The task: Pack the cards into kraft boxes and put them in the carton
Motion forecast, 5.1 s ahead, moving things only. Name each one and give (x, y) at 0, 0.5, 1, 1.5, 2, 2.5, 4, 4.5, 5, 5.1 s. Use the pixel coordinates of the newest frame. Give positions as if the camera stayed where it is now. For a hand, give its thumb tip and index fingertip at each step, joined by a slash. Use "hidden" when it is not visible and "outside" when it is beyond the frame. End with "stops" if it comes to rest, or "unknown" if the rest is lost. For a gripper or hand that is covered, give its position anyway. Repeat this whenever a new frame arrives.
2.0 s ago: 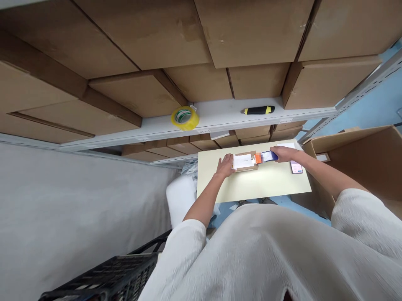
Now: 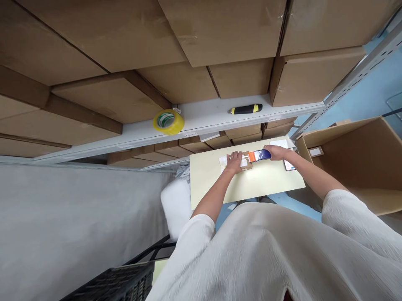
orange and blue tape dispenser: (259, 156) (268, 153) (261, 156) (256, 159) (266, 154) (245, 146) (204, 113) stops
left hand: (242, 171)/(243, 152) (242, 172)/(243, 152) (243, 172)/(243, 152) (243, 172)/(244, 152) (243, 171)/(243, 151) (235, 169)/(232, 157) (247, 176)/(252, 167) (267, 170)/(271, 164) (273, 160)/(275, 154) (274, 157)/(277, 151)
right hand: (270, 158)/(266, 153) (277, 157)/(274, 153) (273, 159)/(266, 154) (265, 161)/(260, 155) (266, 162)/(272, 157) (255, 152)/(253, 150) (269, 172)/(267, 168) (280, 168)/(278, 164) (282, 164)/(279, 161) (283, 161)/(280, 158)

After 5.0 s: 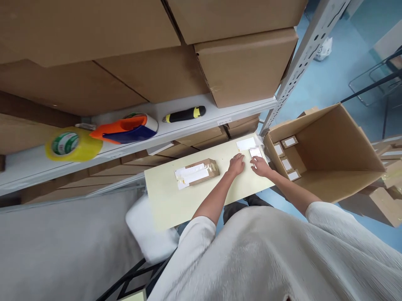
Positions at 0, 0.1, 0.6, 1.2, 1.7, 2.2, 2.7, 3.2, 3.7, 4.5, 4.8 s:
white adhesive label: (246, 144) (246, 144) (246, 144) (250, 141) (250, 141) (251, 142) (250, 140) (249, 139) (251, 139) (237, 142) (233, 144)
left hand: (243, 163)/(245, 155) (244, 160)/(246, 153) (244, 161)/(247, 152) (250, 146)/(251, 143) (251, 145)/(249, 142) (250, 146)/(249, 143) (251, 146)/(249, 143) (250, 144)/(250, 141) (248, 144)/(250, 141) (232, 149)/(232, 146) (226, 151)/(227, 147)
right hand: (252, 167)/(250, 163) (253, 163)/(250, 160) (253, 150)/(253, 148) (255, 141)/(253, 138) (254, 142)/(249, 139) (252, 143)/(249, 141) (254, 143)/(249, 140) (254, 142)/(247, 138) (257, 139)/(249, 138) (259, 142)/(255, 138) (258, 143)/(256, 141)

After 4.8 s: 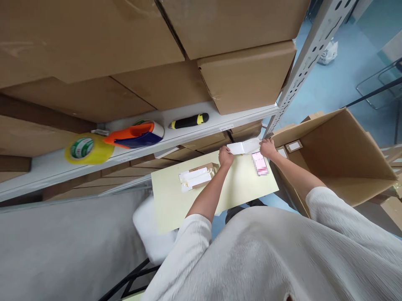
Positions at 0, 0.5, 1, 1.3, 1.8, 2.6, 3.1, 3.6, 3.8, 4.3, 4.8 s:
small kraft box: (197, 176) (197, 176) (197, 176) (197, 176) (197, 176) (197, 176) (197, 176) (197, 176) (202, 179) (199, 187) (222, 180)
white adhesive label: (236, 149) (222, 153) (205, 163) (195, 171) (200, 173) (204, 174) (203, 175) (206, 174) (207, 174) (204, 181) (227, 174)
left hand: (229, 155)/(229, 151) (219, 158)/(218, 153) (197, 171)/(195, 163) (177, 177)/(180, 173) (185, 182)/(182, 181) (190, 182)/(187, 178) (197, 193)/(198, 176) (196, 194)/(189, 176) (197, 192)/(190, 175) (189, 197)/(189, 176) (210, 189)/(213, 167)
right hand: (261, 148)/(259, 145) (255, 153)/(255, 149) (217, 165)/(217, 163) (202, 169)/(204, 166) (204, 172)/(204, 166) (209, 174)/(205, 163) (203, 188)/(200, 175) (212, 186)/(210, 169) (214, 184)/(211, 166) (211, 194)/(205, 172) (231, 193)/(232, 171)

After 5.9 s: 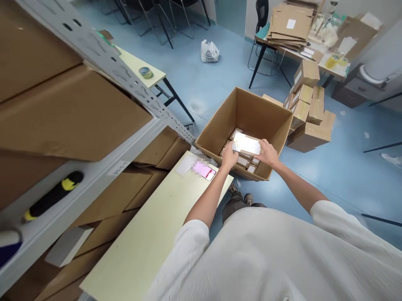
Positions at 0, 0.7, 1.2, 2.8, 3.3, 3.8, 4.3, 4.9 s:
small kraft box: (247, 145) (244, 146) (247, 145) (261, 146) (261, 146) (261, 146) (261, 146) hidden
white adhesive label: (247, 145) (245, 147) (247, 146) (261, 145) (261, 145) (261, 145) (261, 145) hidden
left hand: (235, 153)/(236, 141) (236, 145)/(236, 141) (240, 144)/(240, 140) (241, 152)/(241, 149) (240, 147)/(239, 145) (237, 144)/(237, 141) (241, 151)/(241, 146) (215, 181)/(212, 173)
right hand: (254, 156)/(258, 141) (250, 153)/(252, 145) (251, 150)/(253, 143) (255, 150)/(259, 149) (249, 145)/(251, 144) (248, 144)/(249, 143) (251, 151)/(250, 148) (224, 166)/(220, 164)

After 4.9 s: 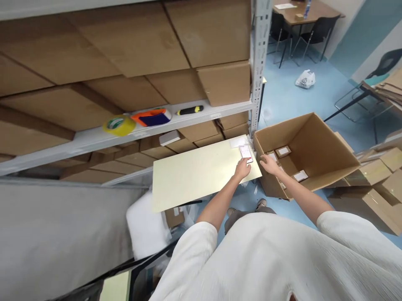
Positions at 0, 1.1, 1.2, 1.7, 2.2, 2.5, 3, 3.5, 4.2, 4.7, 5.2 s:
pink card pack: hidden outside outside outside outside outside outside outside outside (113, 227) (160, 189)
left hand: (248, 165)/(250, 159) (131, 252)/(124, 247) (123, 269)/(114, 265) outside outside outside outside outside outside (103, 245)/(112, 232) (150, 201)/(157, 195)
right hand: (261, 161)/(259, 157) (137, 229)/(132, 231) (129, 244)/(123, 247) outside outside outside outside outside outside (120, 221)/(120, 222) (168, 185)/(169, 186)

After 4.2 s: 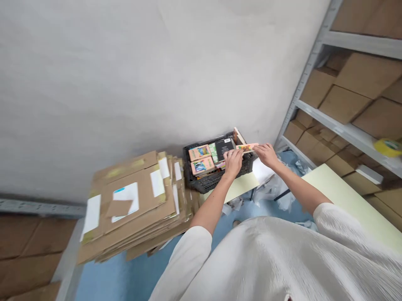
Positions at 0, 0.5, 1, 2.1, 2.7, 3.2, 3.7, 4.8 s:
pink card pack: (247, 148) (310, 172) (327, 184) (320, 182) (322, 179) (324, 177) (330, 182) (321, 178)
left hand: (242, 156)/(246, 150) (307, 175)/(309, 174) (322, 183)/(324, 185) (310, 186)/(316, 184) (314, 183)/(320, 181) (314, 184)/(320, 181) (324, 186)/(330, 180) (314, 182)/(316, 176)
right hand: (256, 152)/(250, 150) (321, 177)/(314, 175) (335, 190)/(330, 190) (319, 192)/(319, 186) (318, 187)/(322, 184) (324, 183)/(324, 182) (334, 183)/(331, 184) (323, 186)/(323, 186)

